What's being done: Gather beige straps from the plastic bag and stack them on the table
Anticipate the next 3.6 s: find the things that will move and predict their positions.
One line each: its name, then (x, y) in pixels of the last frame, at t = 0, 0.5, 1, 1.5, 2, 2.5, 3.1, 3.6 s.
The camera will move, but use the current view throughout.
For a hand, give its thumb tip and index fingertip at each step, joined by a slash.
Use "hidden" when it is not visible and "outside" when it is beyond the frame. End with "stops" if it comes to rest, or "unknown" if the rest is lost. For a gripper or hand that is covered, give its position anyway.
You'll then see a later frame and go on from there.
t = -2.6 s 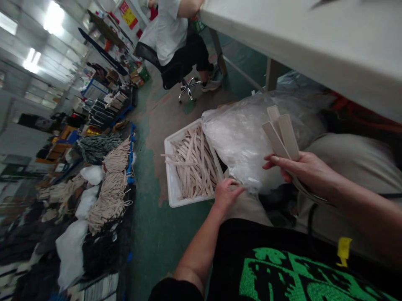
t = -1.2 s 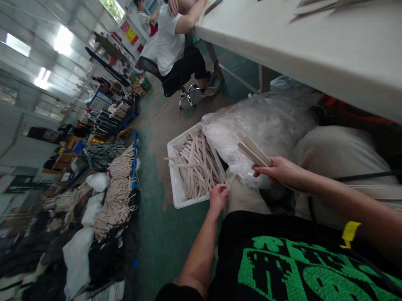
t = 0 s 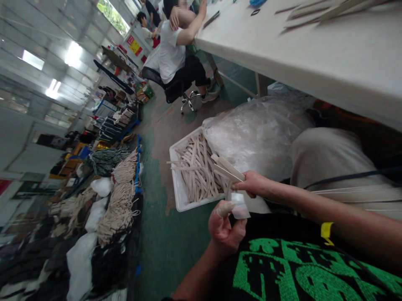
bunch of beige straps: (231, 171) (252, 145) (249, 147) (258, 139) (262, 135) (266, 131) (260, 143) (244, 161)
clear plastic sleeve: (239, 205) (218, 193) (246, 174) (243, 189) (250, 191) (244, 184) (197, 167) (218, 181)
left hand: (244, 221)/(231, 206) (198, 190)/(196, 187) (248, 171)/(248, 174) (244, 188)/(246, 191) (255, 224)/(254, 221) (246, 217)/(240, 217) (164, 167)/(170, 173) (199, 169)/(202, 170)
right hand: (230, 187)/(237, 188) (244, 163)/(244, 162) (243, 166)/(243, 165) (247, 157)/(248, 156) (249, 153)/(252, 152) (252, 150)/(254, 149) (251, 151)/(248, 164) (241, 175)/(258, 187)

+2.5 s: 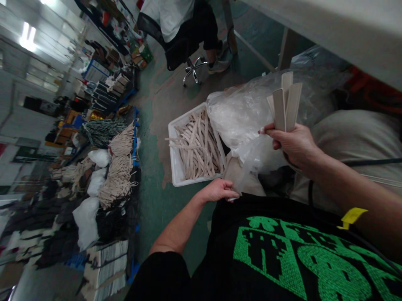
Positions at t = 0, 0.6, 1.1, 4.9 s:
bunch of beige straps: (286, 109) (275, 123) (253, 143) (234, 154)
clear plastic sleeve: (246, 167) (198, 145) (219, 161) (206, 157)
beige strap: hidden hidden (236, 156) (222, 160)
left hand: (242, 198)/(235, 197) (162, 142)/(168, 150) (199, 147)/(202, 149) (219, 158)/(224, 160)
right hand: (264, 131)/(266, 130) (263, 132)/(255, 146) (248, 157)/(263, 171) (231, 166)/(246, 175)

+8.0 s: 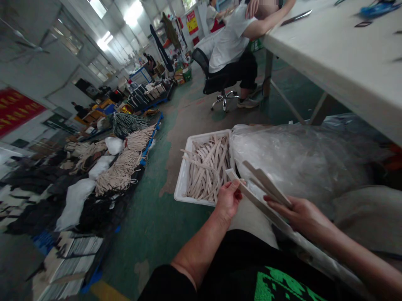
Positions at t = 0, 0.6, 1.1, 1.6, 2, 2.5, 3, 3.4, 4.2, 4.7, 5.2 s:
bunch of beige straps: (270, 187) (265, 188) (266, 188) (269, 185) (272, 184) (268, 183) (264, 187) (266, 193) (266, 193) outside outside
clear plastic sleeve: (250, 196) (250, 190) (243, 182) (249, 186) (253, 188) (256, 185) (242, 180) (242, 182) (251, 195) (289, 203) (306, 216)
beige strap: (258, 202) (253, 191) (248, 187) (253, 189) (257, 191) (259, 187) (245, 183) (245, 185) (255, 198) (298, 211) (292, 236)
left hand: (238, 179)/(239, 182) (255, 190)/(257, 195) (254, 189)/(254, 192) (253, 187)/(254, 189) (252, 185)/(254, 187) (257, 181)/(254, 183) (228, 162)/(227, 164) (220, 158)/(220, 160) (233, 172)/(235, 174) (245, 149)/(245, 152) (303, 222)/(298, 228)
right hand: (271, 201)/(269, 206) (259, 199)/(265, 210) (259, 201)/(263, 210) (261, 198)/(268, 212) (263, 199)/(269, 210) (261, 200)/(266, 210) (271, 210)/(272, 217) (276, 219)/(276, 225) (277, 213)/(279, 214) (364, 163)/(343, 167) (393, 147)/(350, 147)

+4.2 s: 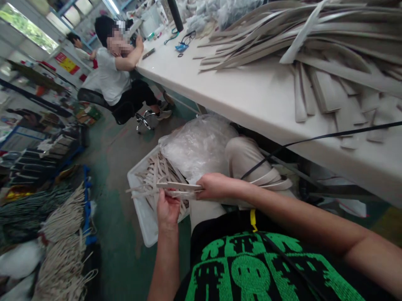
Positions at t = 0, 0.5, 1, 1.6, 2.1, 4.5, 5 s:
bunch of beige straps: (185, 187) (208, 122) (204, 126) (209, 117) (216, 137) hidden hidden
clear plastic sleeve: (181, 195) (192, 187) (201, 189) (198, 192) (56, 181) hidden hidden
beige strap: (185, 195) (198, 189) (202, 209) (207, 212) (32, 179) hidden hidden
left hand: (164, 186)/(165, 187) (142, 172)/(148, 171) (205, 192)/(210, 196) (198, 206)/(203, 207) (85, 190)/(82, 184) (185, 186)/(184, 183) (153, 220)/(150, 220)
right hand: (197, 196)/(199, 195) (200, 141)/(200, 145) (194, 131)/(193, 134) (196, 131)/(201, 135) (206, 148)/(210, 150) unknown

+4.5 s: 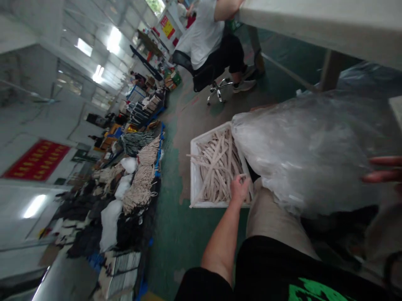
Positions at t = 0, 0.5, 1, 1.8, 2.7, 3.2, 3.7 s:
bunch of beige straps: hidden hidden hidden (400, 148) (322, 163) (297, 171) (329, 181)
clear plastic sleeve: hidden hidden hidden (251, 176) (310, 220) (288, 209) hidden
left hand: (252, 180)/(252, 176) (205, 192)/(202, 190) (289, 197)/(275, 192) (243, 176)/(244, 179) (307, 267)/(297, 253) (275, 196)/(276, 201) unknown

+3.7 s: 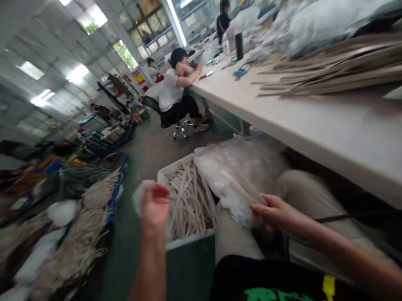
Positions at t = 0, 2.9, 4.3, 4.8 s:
clear plastic sleeve: hidden (212, 211) (244, 220) (245, 243)

